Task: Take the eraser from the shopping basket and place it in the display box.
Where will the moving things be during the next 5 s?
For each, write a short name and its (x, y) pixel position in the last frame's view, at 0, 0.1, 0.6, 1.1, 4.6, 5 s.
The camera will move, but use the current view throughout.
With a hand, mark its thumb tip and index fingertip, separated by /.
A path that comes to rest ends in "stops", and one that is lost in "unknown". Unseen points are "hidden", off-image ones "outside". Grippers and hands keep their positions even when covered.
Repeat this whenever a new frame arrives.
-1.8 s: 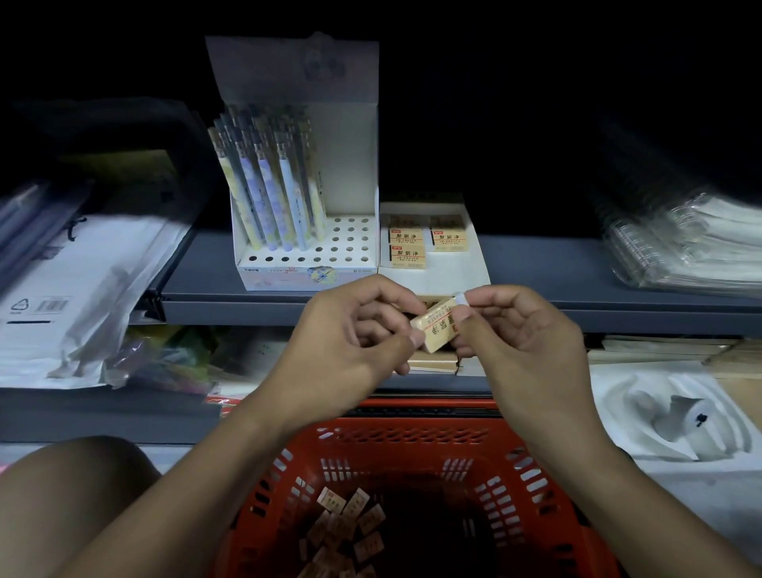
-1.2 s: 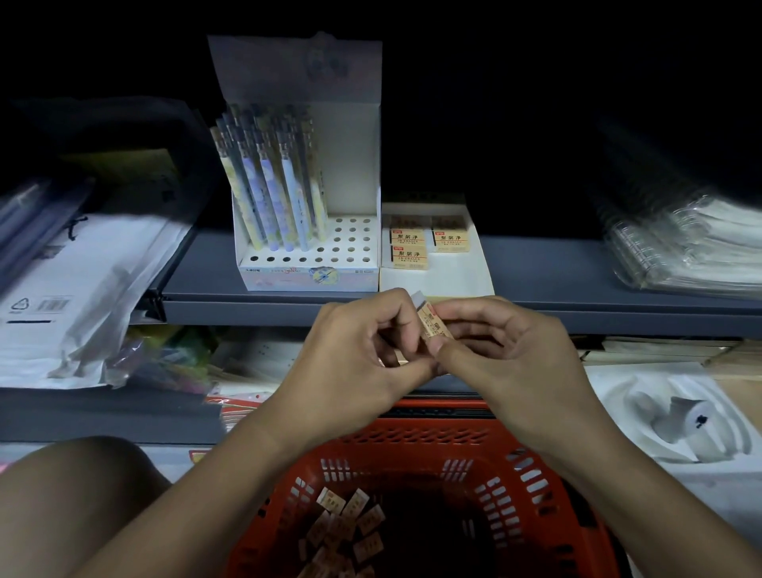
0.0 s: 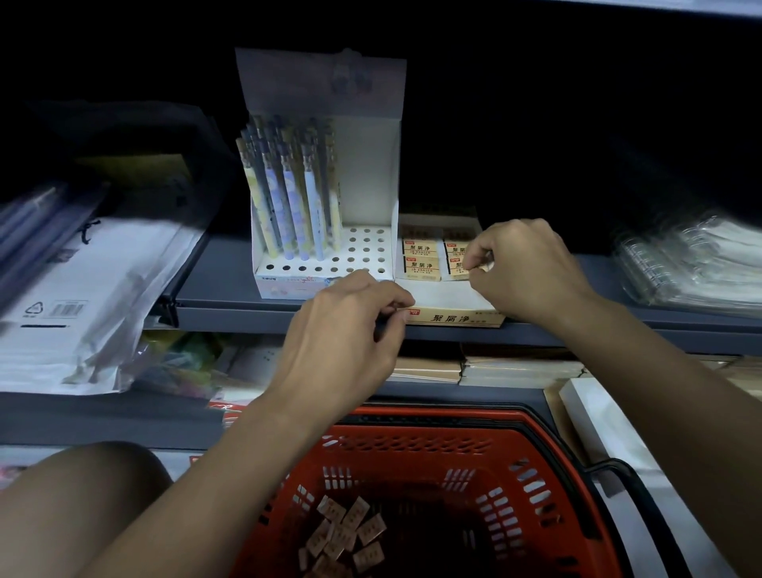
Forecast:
handful of yellow erasers: hidden hidden hidden hidden (363, 518) (344, 519)
left hand: (403, 309)/(414, 299) (403, 309)/(413, 300) (402, 309)/(412, 301) (401, 308)/(411, 304) (371, 496)/(383, 505) (357, 484)/(367, 501)
right hand: (485, 271)/(467, 274) (484, 272)/(469, 280) (454, 270)/(462, 277) (444, 269)/(440, 278) (374, 511)/(361, 518) (409, 490)/(394, 510)

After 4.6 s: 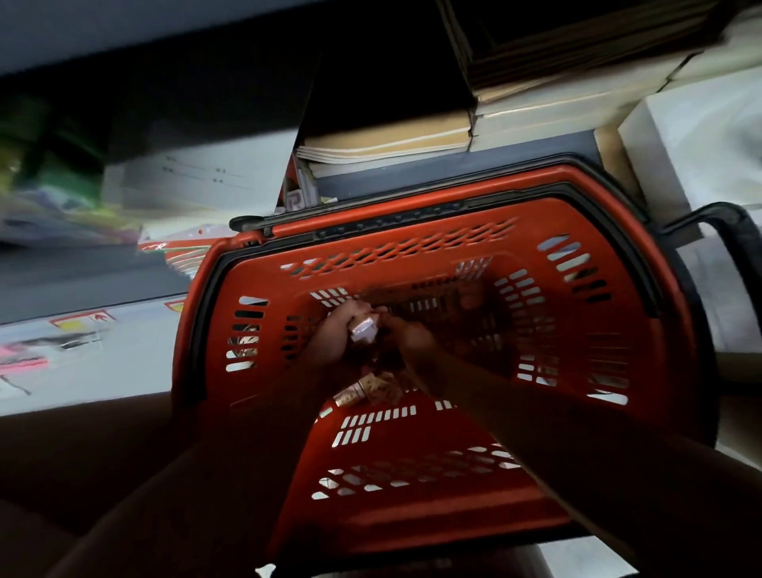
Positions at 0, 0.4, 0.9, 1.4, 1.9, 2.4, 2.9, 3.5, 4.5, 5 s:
eraser in yellow sleeve: hidden (408, 319) (407, 301) (394, 368) hidden hidden hidden outside outside hidden
handful of yellow erasers: (363, 329) (338, 337) (343, 348) (275, 366) (218, 313) outside outside outside outside outside
left hand: (369, 306)/(384, 312) (346, 299)/(359, 315) (374, 296)/(387, 285) (347, 295)/(358, 284) (311, 188)/(328, 205) unknown
right hand: (376, 319)/(363, 328) (408, 295)/(393, 319) (402, 305)/(397, 259) (397, 333)/(389, 267) (389, 268)/(348, 138) unknown

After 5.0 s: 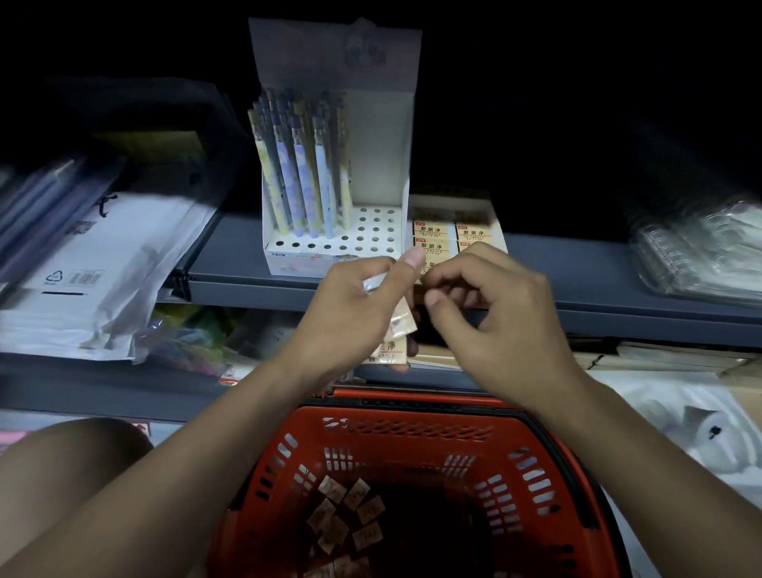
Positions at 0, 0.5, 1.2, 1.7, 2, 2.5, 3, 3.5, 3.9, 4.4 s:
handful of yellow erasers: (394, 328) (393, 340) (394, 315) (384, 303) (384, 302) (383, 310) (380, 330) (375, 358) (365, 363) (372, 364)
eraser in yellow sleeve: hidden (427, 297) (468, 249) (473, 261) (473, 265) (474, 267) (481, 267) (489, 266) stops
eraser in yellow sleeve: hidden hidden hidden hidden hidden hidden hidden (394, 302) (428, 291) (440, 280)
left hand: (419, 250)/(416, 307) (413, 245)/(442, 310) (441, 298)/(428, 289) (420, 296)/(421, 286) (420, 294)/(420, 289) (422, 286)/(416, 284) (375, 231)/(400, 290) (383, 239)/(420, 309) (413, 272)/(408, 301) (421, 271)/(414, 316)
right hand: (433, 291)/(430, 288) (418, 318)/(420, 280) (466, 267)/(470, 244) (488, 260)/(481, 257) (487, 267)/(481, 269) (479, 258)/(486, 274) (420, 293)/(424, 281) (389, 330)/(387, 264) (435, 295)/(419, 234) (435, 303)/(434, 266)

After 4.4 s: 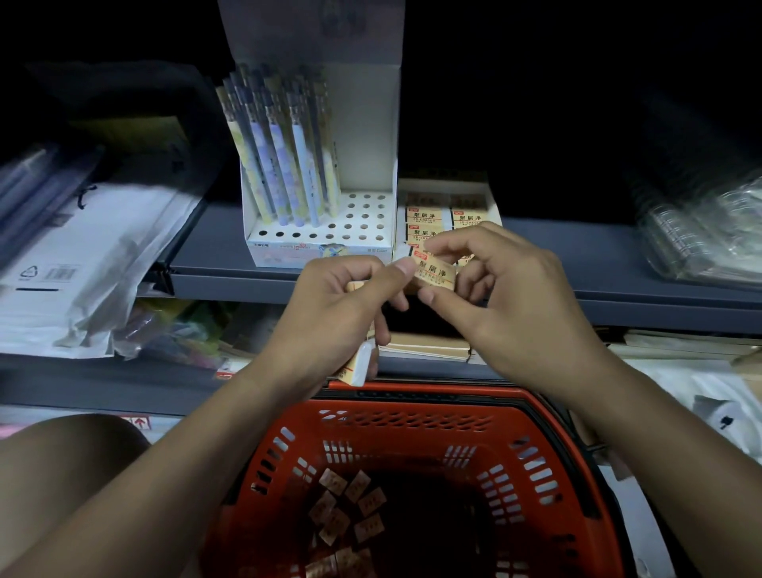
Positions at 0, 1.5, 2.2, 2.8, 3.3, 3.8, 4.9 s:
eraser in yellow sleeve: hidden hidden (417, 297) (442, 282) (431, 281) (457, 259) (475, 273)
eraser in yellow sleeve: hidden hidden (320, 267) (350, 287) (341, 279) hidden hidden
left hand: (408, 260)/(403, 308) (373, 264)/(381, 274) (362, 262)/(370, 260) (408, 286)/(409, 274) (394, 272)/(404, 266) (372, 268)/(398, 258) (395, 281)/(410, 272)
right hand: (426, 293)/(424, 254) (395, 312)/(414, 305) (425, 276)/(413, 264) (440, 274)/(439, 255) (444, 279)/(447, 261) (462, 280)/(461, 256) (490, 291)/(480, 271)

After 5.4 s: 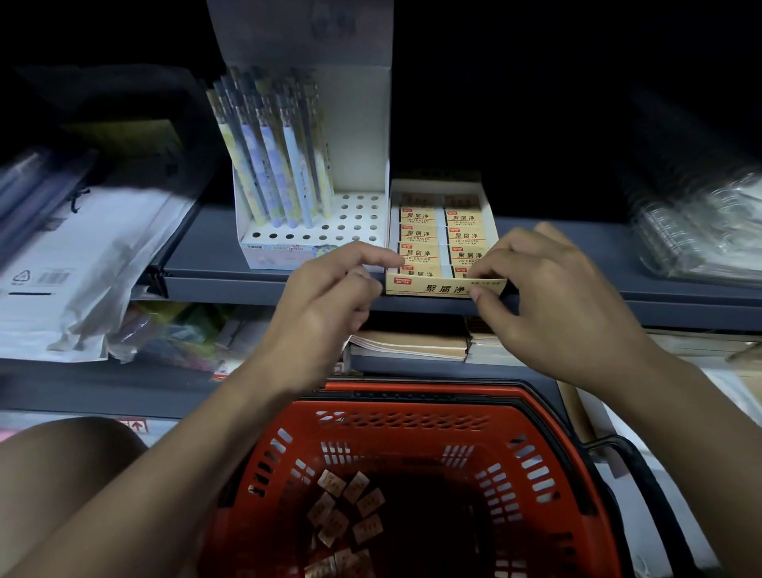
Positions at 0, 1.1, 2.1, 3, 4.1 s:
eraser in yellow sleeve: hidden (412, 296) (419, 299) (424, 208) (415, 211)
left hand: (369, 283)/(402, 266) (388, 305)/(405, 269) (390, 292)/(402, 293) (390, 282)/(400, 275) (385, 277)/(403, 272)
right hand: (477, 286)/(474, 273) (416, 321)/(417, 268) (423, 320)/(418, 277) (445, 196)/(454, 197) (436, 193)/(438, 203)

